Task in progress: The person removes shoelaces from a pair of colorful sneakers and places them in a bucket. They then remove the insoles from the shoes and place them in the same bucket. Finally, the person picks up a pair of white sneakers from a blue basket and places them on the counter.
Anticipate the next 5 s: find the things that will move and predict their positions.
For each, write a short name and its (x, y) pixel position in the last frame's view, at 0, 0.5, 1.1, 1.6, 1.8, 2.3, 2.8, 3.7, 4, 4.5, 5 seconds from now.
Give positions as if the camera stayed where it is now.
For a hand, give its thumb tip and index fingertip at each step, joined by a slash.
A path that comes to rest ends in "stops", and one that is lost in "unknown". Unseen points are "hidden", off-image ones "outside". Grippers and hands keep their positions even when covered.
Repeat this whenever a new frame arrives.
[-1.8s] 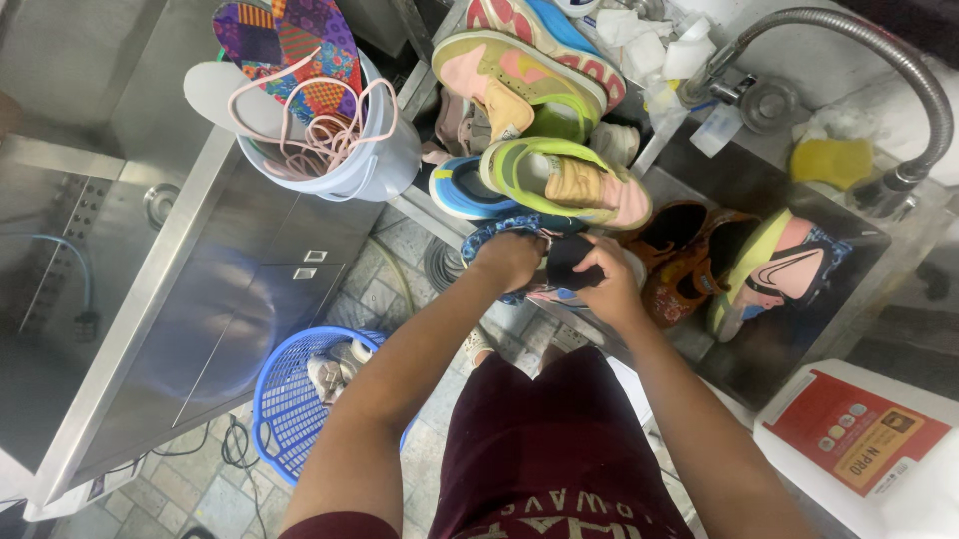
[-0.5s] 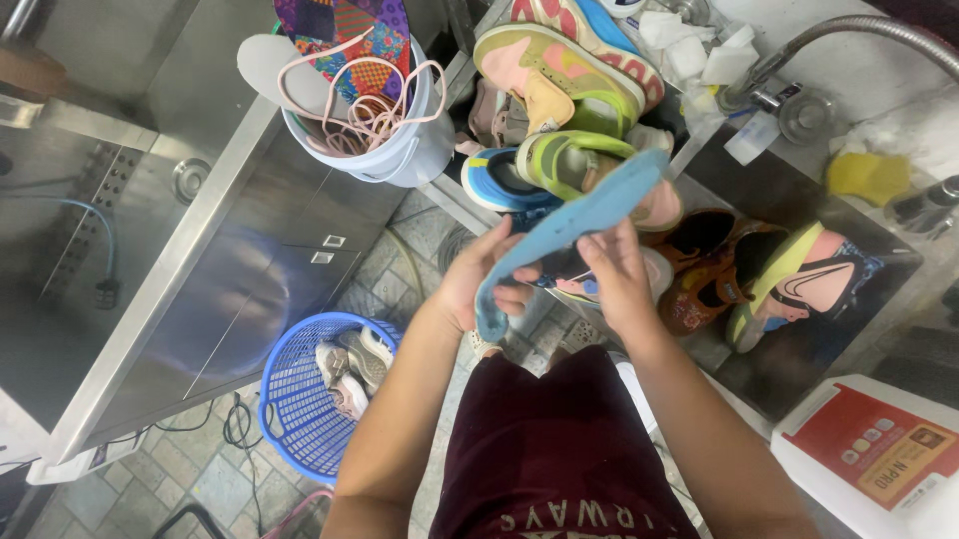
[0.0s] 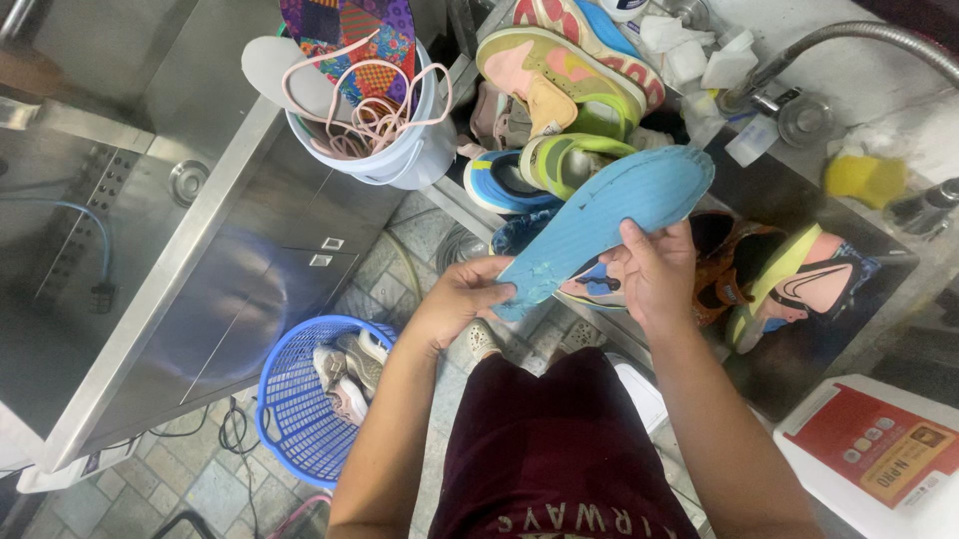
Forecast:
pink and blue sneaker: (584, 280) (584, 280) (584, 280) (584, 280) (584, 280) (561, 261) (582, 263) (590, 262) (592, 258) (592, 275) (593, 277)
blue and pale green insole: (602, 219) (595, 218) (572, 255) (521, 246) (501, 225) (492, 213) (544, 204) (544, 205) (541, 209) (544, 225) (464, 278)
left hand: (514, 292)/(525, 268) (491, 267)/(499, 252) (458, 242)/(467, 211) (445, 224)/(438, 203) (478, 246)/(453, 200) (506, 255)/(508, 221) (553, 249)/(549, 237) (550, 251)/(547, 248) (560, 252)/(548, 244) (564, 284)/(572, 266) (529, 286)/(540, 261)
right hand: (626, 227)/(643, 196) (646, 229)/(659, 194) (627, 267)/(638, 269) (606, 278)/(593, 250) (594, 281)/(567, 251) (588, 284)/(574, 263) (601, 285)/(598, 275) (597, 288)/(605, 279) (626, 280)/(629, 249) (641, 262)/(647, 247) (632, 248)/(636, 230)

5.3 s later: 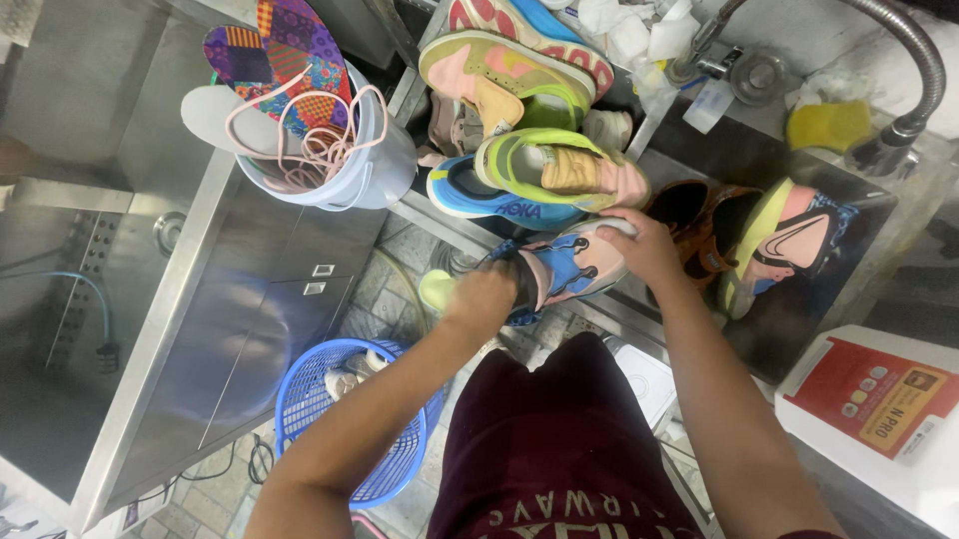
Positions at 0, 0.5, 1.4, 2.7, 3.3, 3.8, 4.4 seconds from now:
pink and blue sneaker: (554, 269) (555, 269) (555, 274) (552, 279) (552, 277) (572, 299) (609, 296)
blue and pale green insole: (437, 290) (441, 293) (438, 279) hidden hidden (548, 332) hidden
left hand: (498, 295)/(501, 286) (510, 284)/(508, 277) (510, 320)/(506, 307) (551, 295)/(544, 270) (534, 288)/(531, 287) (547, 306)/(555, 266) (600, 305)/(580, 286)
right hand: (600, 233)/(604, 215) (602, 234)/(605, 218) (603, 242)/(606, 227) (592, 243)/(600, 228) (595, 245)/(603, 230) (597, 244)/(609, 219) (622, 298)/(626, 282)

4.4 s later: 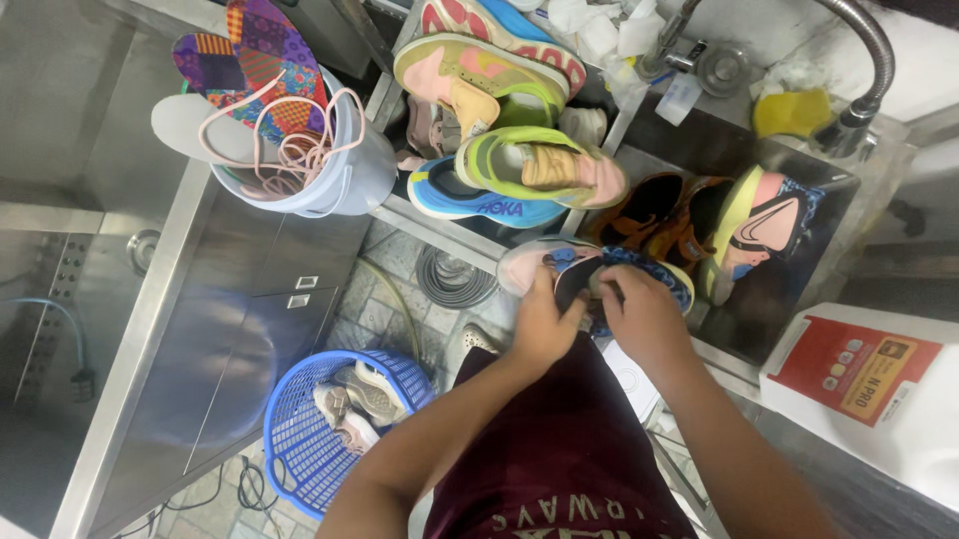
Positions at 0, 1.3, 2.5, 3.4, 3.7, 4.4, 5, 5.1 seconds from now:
left hand: (584, 295)/(563, 279) (577, 299)/(573, 275) (536, 311)/(545, 238) (535, 308)/(538, 231) (539, 304)/(541, 232) (533, 301)/(546, 241) (540, 281)/(542, 245) (572, 286)/(581, 257)
right hand: (605, 287)/(607, 271) (619, 283)/(628, 255) (563, 259)/(552, 256) (544, 268)/(541, 261) (611, 296)/(619, 266) (646, 280)/(636, 249) (663, 279)/(670, 244) (655, 277)/(655, 251)

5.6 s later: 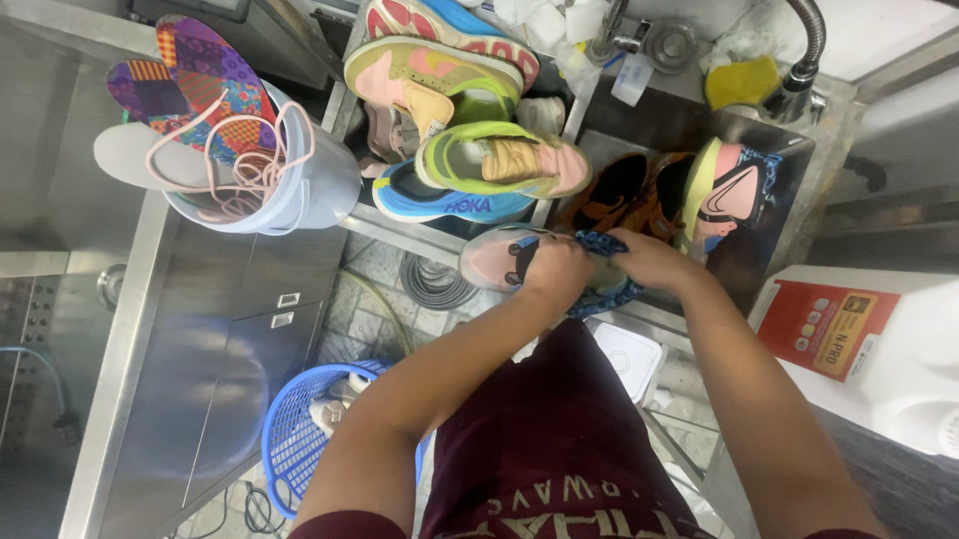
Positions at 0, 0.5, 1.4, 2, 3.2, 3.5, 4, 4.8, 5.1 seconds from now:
pink and blue sneaker: (557, 265) (557, 268) (516, 259) (644, 261) (629, 200) stops
pink and blue sneaker: (727, 195) (727, 195) (727, 195) (727, 195) (729, 199) (735, 194) (562, 277) (532, 293) (527, 285)
blue and pale green insole: (605, 279) (607, 279) (574, 291) (112, 165) (244, 166) stops
left hand: (571, 275)/(568, 267) (580, 281)/(575, 279) (573, 318)/(576, 314) (33, 284)/(47, 232) (204, 189)/(188, 162) (304, 232)/(289, 218) (513, 296)/(483, 253) (489, 295)/(489, 294) (512, 283)/(513, 285)
right hand: (613, 266)/(604, 243) (614, 265)/(604, 244) (582, 255)/(570, 247) (715, 282)/(703, 267) (726, 204)/(783, 202) (734, 189)/(754, 182) (522, 314)/(522, 291) (554, 295)/(561, 271) (554, 289)/(561, 267)

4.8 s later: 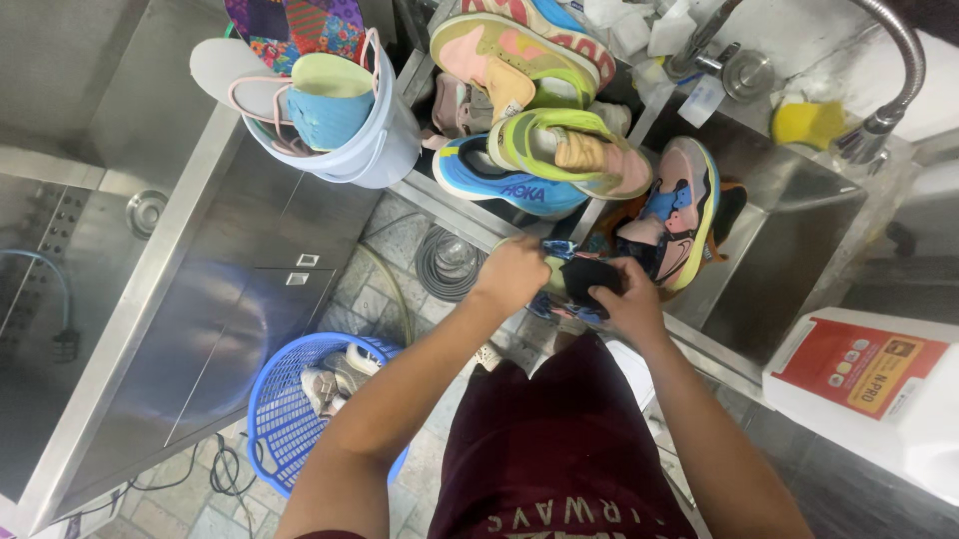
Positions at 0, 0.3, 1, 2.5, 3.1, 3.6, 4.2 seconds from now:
pink and blue sneaker: (577, 281) (571, 274) (572, 279) (577, 273) (581, 277) (582, 270) (584, 261)
left hand: (531, 278)/(529, 277) (551, 272)/(551, 275) (550, 284)/(543, 290) (550, 278)/(549, 279) (575, 280)/(577, 275) (549, 262)/(563, 250) (530, 271)/(539, 260)
right hand: (593, 290)/(603, 268) (592, 285)/(603, 265) (594, 281)/(602, 264) (599, 274)/(599, 251) (600, 264)/(600, 247) (596, 263)/(603, 243) (597, 245)/(601, 220)

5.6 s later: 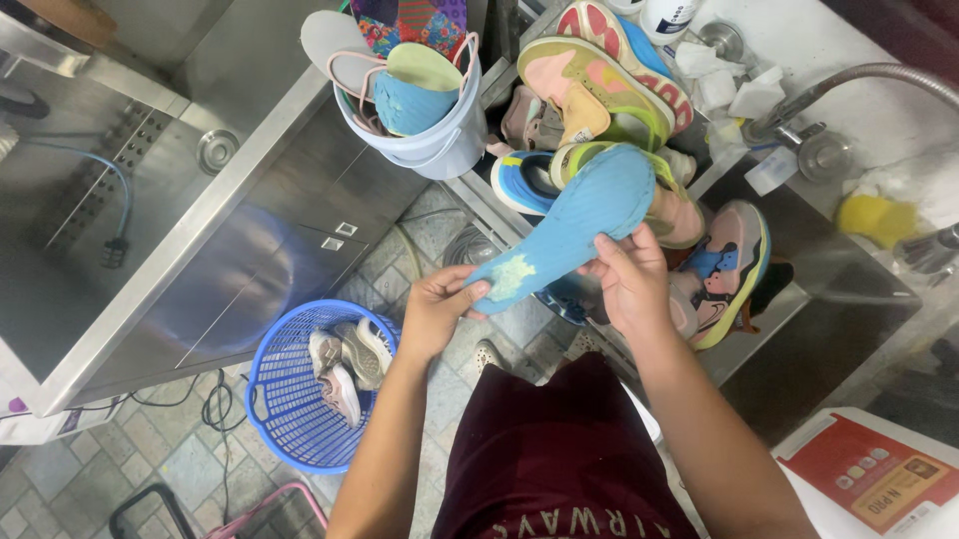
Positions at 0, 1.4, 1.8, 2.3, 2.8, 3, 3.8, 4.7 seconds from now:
pink and blue sneaker: (584, 296) (612, 291) (612, 293) (610, 288) (613, 288) (618, 291) (794, 339) hidden
blue and pale green insole: (569, 229) (424, 96) (444, 93) (422, 98) stops
left hand: (482, 286)/(487, 271) (421, 117)/(412, 111) (442, 104)/(447, 86) (561, 297)/(565, 257) (584, 287)/(550, 275) (588, 295)/(568, 281) (553, 277)/(553, 269) (410, 430)/(409, 427)
right hand: (602, 238)/(608, 213) (685, 322)/(696, 300) (649, 326)/(665, 293) (592, 306)/(589, 267) (660, 287)/(680, 265) (663, 298)/(667, 288) (806, 414)/(813, 411) (497, 316)/(491, 290)

